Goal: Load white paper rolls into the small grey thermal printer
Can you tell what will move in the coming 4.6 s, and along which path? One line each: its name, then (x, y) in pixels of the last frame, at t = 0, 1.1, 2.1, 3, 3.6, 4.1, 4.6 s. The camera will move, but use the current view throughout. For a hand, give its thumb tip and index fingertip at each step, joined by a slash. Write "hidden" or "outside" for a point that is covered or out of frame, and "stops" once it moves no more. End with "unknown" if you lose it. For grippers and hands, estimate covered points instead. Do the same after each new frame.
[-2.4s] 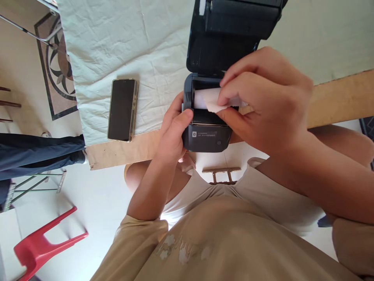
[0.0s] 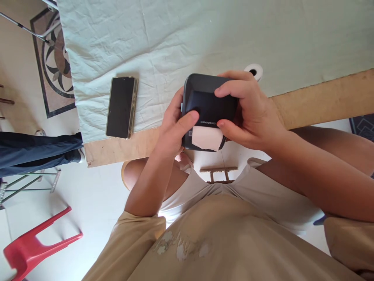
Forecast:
thin white paper roll with wide black core: (207, 136) (208, 105) (334, 24) (314, 35) stops
white paper roll with narrow core: (251, 74) (251, 74) (251, 74) (251, 74) (273, 60) (224, 94) (209, 107)
left hand: (190, 114)/(199, 95) (185, 96)/(196, 91) (181, 95)/(198, 98) (187, 94)/(199, 94) (188, 96)/(199, 97) (187, 95)/(197, 103) (182, 99)/(198, 98)
right hand: (214, 121)/(208, 94) (247, 78)/(262, 99) (340, 15)/(317, 3) (256, 84)/(254, 45) (261, 66)/(264, 31) (229, 101)/(227, 102) (223, 110)/(222, 118)

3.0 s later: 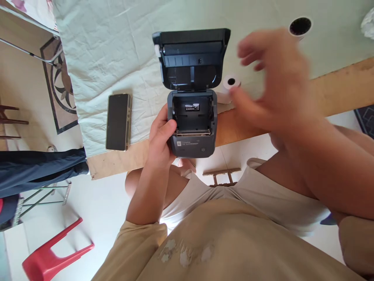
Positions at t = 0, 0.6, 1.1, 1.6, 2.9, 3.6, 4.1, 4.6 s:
white paper roll with narrow core: (227, 87) (250, 68) (199, 110) (192, 121) (196, 142) (197, 144) (195, 150) (194, 147)
left hand: (170, 109)/(184, 106) (171, 111)/(184, 109) (171, 110)/(183, 114) (167, 114)/(184, 110) (183, 135)/(184, 104) (190, 137)/(184, 106) (181, 131)/(186, 100) (156, 114)/(184, 100)
right hand: (237, 91)/(229, 57) (241, 74)/(240, 41) (209, 112)/(205, 115) (205, 120)/(203, 129) (207, 133)/(205, 108) (208, 135)/(205, 115) (200, 140)/(195, 96) (200, 135)/(195, 92)

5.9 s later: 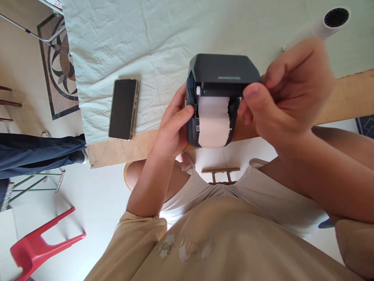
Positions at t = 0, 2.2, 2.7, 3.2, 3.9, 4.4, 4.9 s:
small grey thermal printer: (215, 106) (217, 114) stops
thin white paper roll with wide black core: (318, 31) (318, 31) (284, 64) (251, 97) (213, 118) (216, 120) (208, 146)
white paper roll with narrow core: (214, 108) (272, 62) stops
left hand: (191, 94)/(200, 91) (198, 103)/(199, 84) (196, 102)/(199, 84) (195, 104)/(198, 84) (211, 124)/(199, 83) (224, 126)/(202, 83) (213, 126)/(198, 83)

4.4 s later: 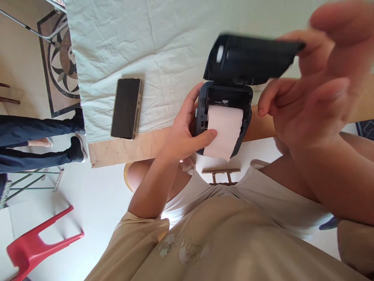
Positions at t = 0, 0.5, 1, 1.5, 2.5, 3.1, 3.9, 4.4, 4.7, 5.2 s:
small grey thermal printer: (224, 116) (225, 117) (223, 117) (226, 118) (225, 117) (225, 117) (225, 118) (225, 117) (225, 120) (232, 111)
thin white paper roll with wide black core: (226, 122) (219, 148) (220, 146) (223, 146) (218, 141) (217, 143) (216, 143) (214, 144) (218, 145) (222, 140)
smartphone in clear case: (127, 108) (127, 108) (127, 108) (126, 103) (169, 108) (168, 112) (168, 112) (169, 110) (167, 113) (167, 113)
left hand: (230, 127)/(208, 84) (221, 127)/(204, 84) (220, 118)/(203, 86) (140, 87)/(126, 71) (174, 118)/(168, 96) (167, 127)/(155, 97) (157, 114)/(149, 93) (155, 84)/(159, 84) (132, 88)/(145, 96) (141, 111)/(148, 114)
right hand: (253, 124)/(259, 60) (233, 134)/(224, 84) (223, 132)/(221, 86) (228, 133)/(226, 86) (226, 132)/(225, 87) (230, 131)/(226, 85) (228, 132)/(225, 86) (228, 132)/(227, 85) (230, 134)/(224, 90) (228, 124)/(237, 77)

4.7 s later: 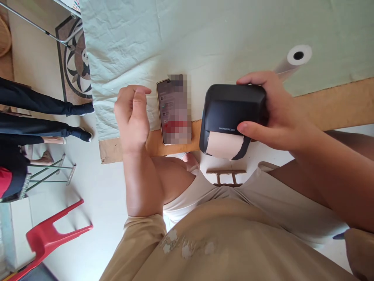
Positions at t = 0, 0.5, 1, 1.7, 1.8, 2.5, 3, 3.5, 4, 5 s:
small grey thermal printer: (232, 119) (240, 110) (244, 103) stops
thin white paper roll with wide black core: (225, 144) (232, 138) (232, 132) stops
smartphone in clear case: (174, 111) (174, 111) (174, 111) (174, 111) (174, 111) (174, 111) (174, 111) (174, 111) (173, 111) (181, 106)
left hand: (141, 88)/(153, 96) (149, 110)/(156, 112) (143, 109)/(147, 104) (132, 88)/(150, 96) (142, 94)/(148, 85) (128, 95)/(129, 80) (132, 99)/(141, 93) (167, 114)/(147, 84) (167, 110)/(144, 82) (188, 122)/(164, 86)
right hand: (237, 133)/(232, 89) (236, 124)/(246, 76) (234, 121)/(255, 71) (234, 121)/(253, 72) (235, 121)/(256, 72) (237, 118)/(256, 70) (237, 120)/(255, 71) (239, 122)/(253, 75) (237, 119)/(252, 73) (238, 120)/(254, 71)

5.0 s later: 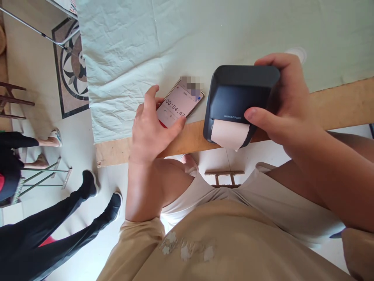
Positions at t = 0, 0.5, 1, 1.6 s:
smartphone in clear case: (177, 108) (180, 108) (178, 106) (144, 92)
left hand: (185, 123)/(161, 87) (181, 131)/(168, 88) (182, 132)/(165, 91) (152, 102)/(124, 86)
right hand: (233, 121)/(249, 73) (231, 122)/(247, 74) (238, 116)/(250, 73) (241, 117)/(248, 73)

